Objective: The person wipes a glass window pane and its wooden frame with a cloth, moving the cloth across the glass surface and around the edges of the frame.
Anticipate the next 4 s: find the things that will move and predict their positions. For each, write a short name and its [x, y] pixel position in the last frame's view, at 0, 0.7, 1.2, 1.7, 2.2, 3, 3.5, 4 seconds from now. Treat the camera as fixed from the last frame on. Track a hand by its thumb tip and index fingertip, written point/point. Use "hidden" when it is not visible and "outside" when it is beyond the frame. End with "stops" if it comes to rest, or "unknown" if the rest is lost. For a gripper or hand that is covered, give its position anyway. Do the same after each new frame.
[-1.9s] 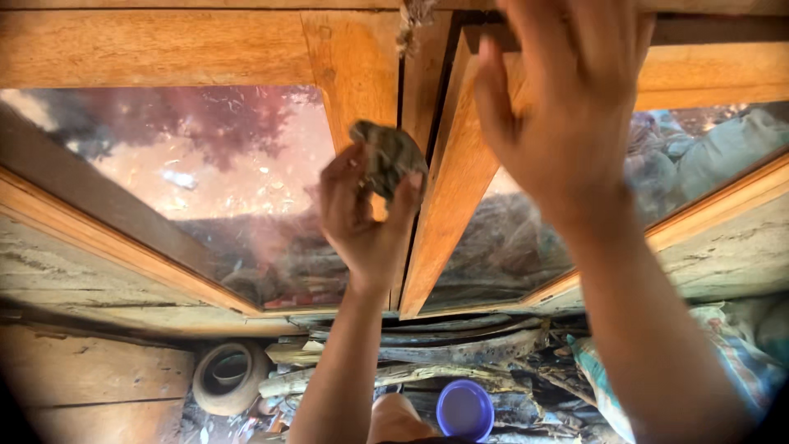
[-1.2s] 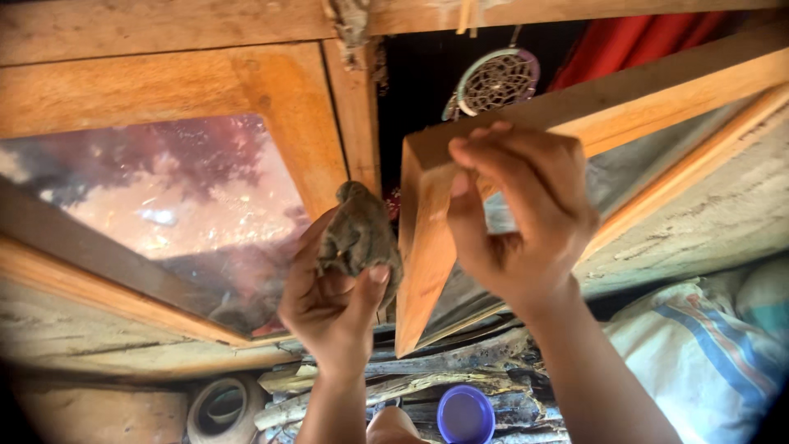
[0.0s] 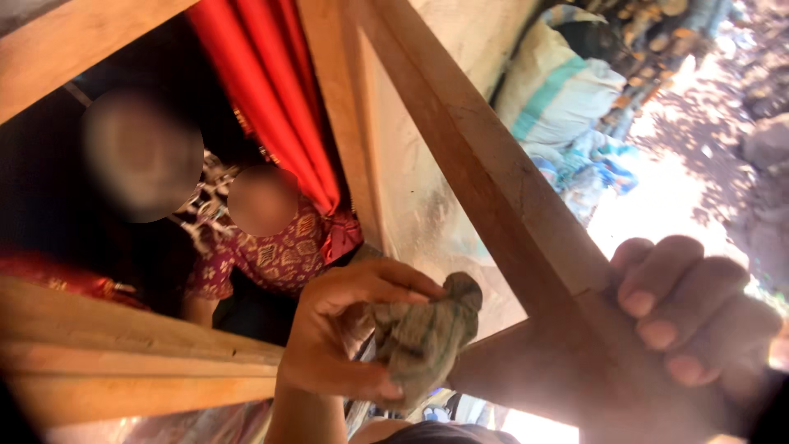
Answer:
olive-grey cloth: [423, 339] [539, 223] [579, 240] [648, 275] [774, 229] [764, 199] [746, 232] [721, 218]
wood-framed glass window sash: [462, 241] [518, 154] [616, 112] [616, 112] [616, 112] [624, 100] [619, 109] [615, 118]
left hand: [387, 385]/[415, 302] [527, 245]/[541, 198] [572, 255]/[580, 214] [625, 272]/[634, 273] outside outside outside outside
right hand: [733, 360]/[687, 360] outside [708, 303]/[721, 305] [616, 292]/[661, 259] [713, 231]/outside [713, 207]/[731, 197] [733, 229]/[782, 232] [684, 213]/[701, 209]

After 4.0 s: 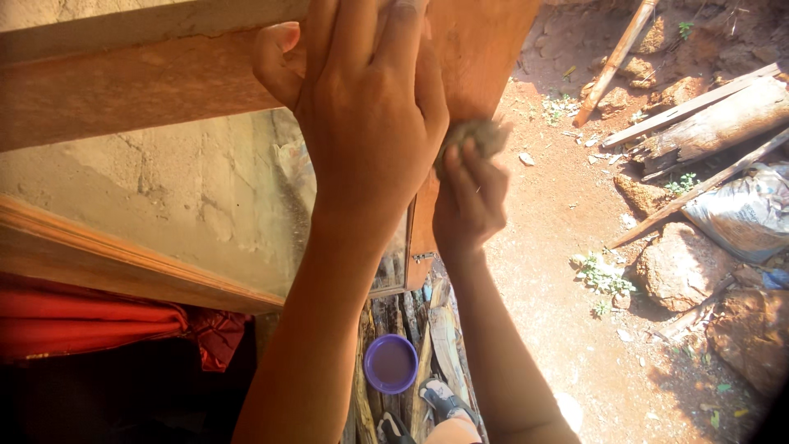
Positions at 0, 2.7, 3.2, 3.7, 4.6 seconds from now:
olive-grey cloth: [472, 146] [477, 166] [432, 248] [449, 207] [471, 194]
wood-framed glass window sash: [253, 185] [245, 227] [235, 218] [248, 203] [267, 181]
left hand: [409, 34]/outside [431, 74]/[411, 101] [433, 68]/[415, 88] unknown
right hand: [445, 157]/[452, 149] [459, 181]/[466, 173] [434, 253]/[438, 244] [444, 211]/[454, 206] [427, 204]/[447, 185]

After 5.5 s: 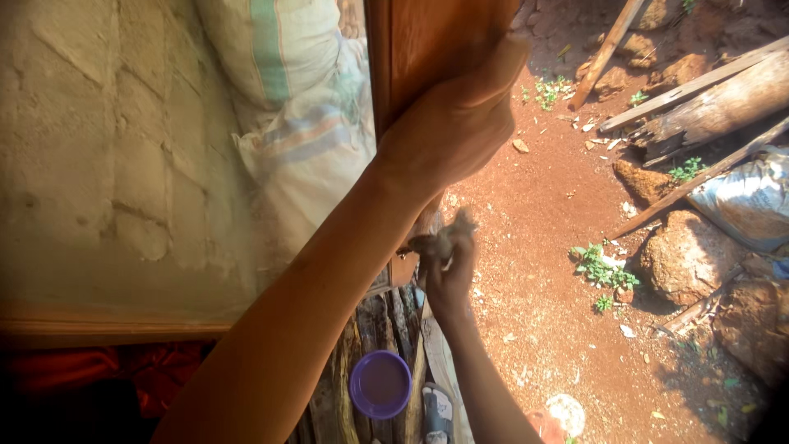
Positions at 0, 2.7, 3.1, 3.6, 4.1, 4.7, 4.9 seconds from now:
olive-grey cloth: [444, 242] [413, 214] [370, 187] [336, 16] outside [343, 20] [356, 82]
wood-framed glass window sash: [216, 148] [198, 163] [33, 141] outside outside outside outside
left hand: [480, 102]/[453, 83] [465, 35]/[459, 43] [310, 203]/[296, 141] unknown
right hand: [428, 238]/[435, 234] [399, 214]/[411, 206] [356, 188]/[388, 192] outside outside outside [343, 55]/[372, 30]

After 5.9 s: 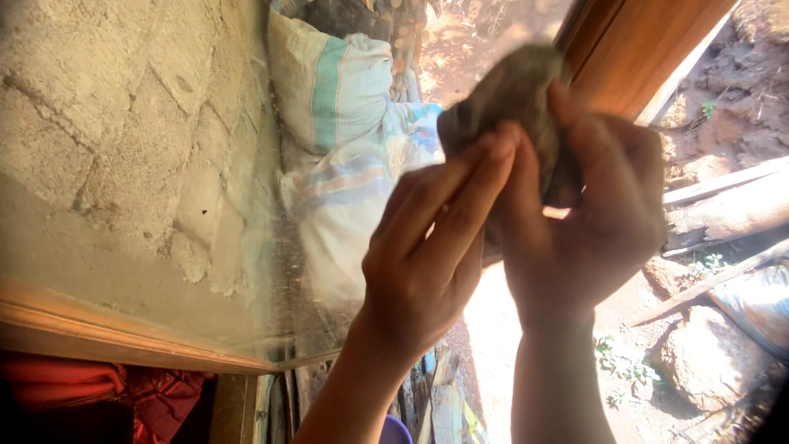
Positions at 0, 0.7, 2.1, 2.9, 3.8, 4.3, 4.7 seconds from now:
olive-grey cloth: [518, 117] [475, 166] [463, 304] [492, 308] [427, 255] [466, 157] [414, 277]
wood-framed glass window sash: [277, 148] [280, 187] [285, 184] [300, 190] [297, 199] [298, 194] [307, 185]
left hand: [487, 189]/[501, 140] [381, 307]/[381, 291] [413, 309]/[417, 304] [437, 278]/[448, 279] [458, 282]/[458, 276] [447, 279]/[457, 283] [458, 293]/[465, 291]
right hand: [517, 137]/[559, 110] [482, 187]/[502, 171] [481, 301]/[500, 289] [497, 309]/[517, 293] [424, 262]/[421, 253] [499, 140]/[508, 127] [412, 283]/[409, 280]

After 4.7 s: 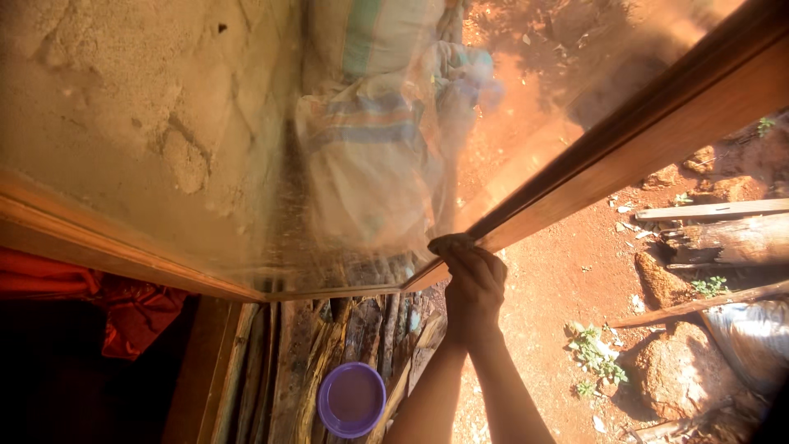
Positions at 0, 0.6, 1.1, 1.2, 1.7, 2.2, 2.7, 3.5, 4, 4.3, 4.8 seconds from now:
olive-grey cloth: [454, 245] [503, 187] [591, 136] [645, 54] [543, 170] [471, 197] [560, 52] [446, 182] [454, 125] [505, 335] outside
wood-framed glass window sash: [333, 111] [325, 117] [328, 120] [326, 115] [324, 109] [313, 100] [305, 92] [280, 80] [319, 61] [297, 48] [250, 41]
left hand: [478, 270]/[485, 269] [481, 259]/[477, 246] [473, 252]/[477, 256] [472, 253]/[479, 263] [470, 252]/[477, 265] [477, 249]/[475, 241] [466, 255]/[470, 255] [477, 250]/[471, 234] [478, 252]/[474, 241] [391, 267]/[365, 239] [242, 120]/outside
right hand: [449, 252]/[447, 248] [501, 189]/[522, 150] [578, 159]/[589, 141] [598, 102]/[613, 91] [522, 181]/[532, 177] [465, 204]/[464, 189] [519, 124]/[524, 84] [429, 206]/[447, 175] [479, 202]/[455, 122] [499, 289]/[553, 243] outside

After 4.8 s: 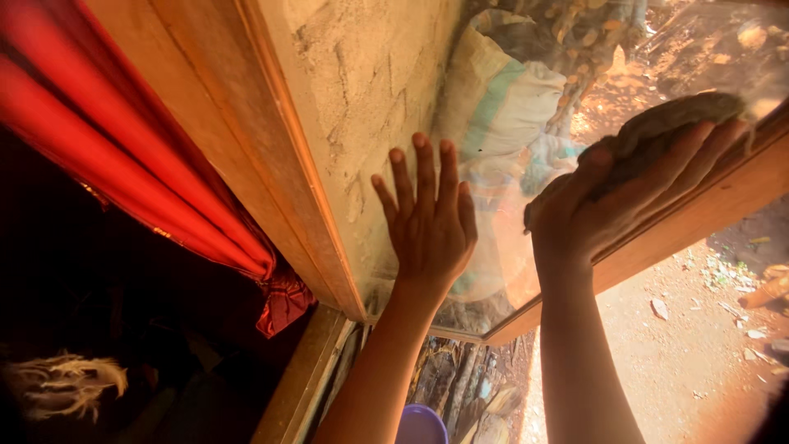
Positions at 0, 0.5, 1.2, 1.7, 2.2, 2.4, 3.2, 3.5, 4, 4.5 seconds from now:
olive-grey cloth: [653, 138] [587, 157] [650, 38] outside outside outside [665, 141] [771, 109] [687, 71] [599, 113]
wood-framed glass window sash: [481, 160] [478, 151] [479, 181] [478, 180] [510, 142] [498, 123] [494, 91] [509, 97] [480, 115] [469, 128]
left hand: [463, 188]/[443, 143] [449, 186]/[436, 139] [439, 119]/[414, 27] outside outside outside outside outside outside outside
right hand: [597, 156]/[664, 139] [532, 173]/[554, 140] [636, 52]/outside unknown

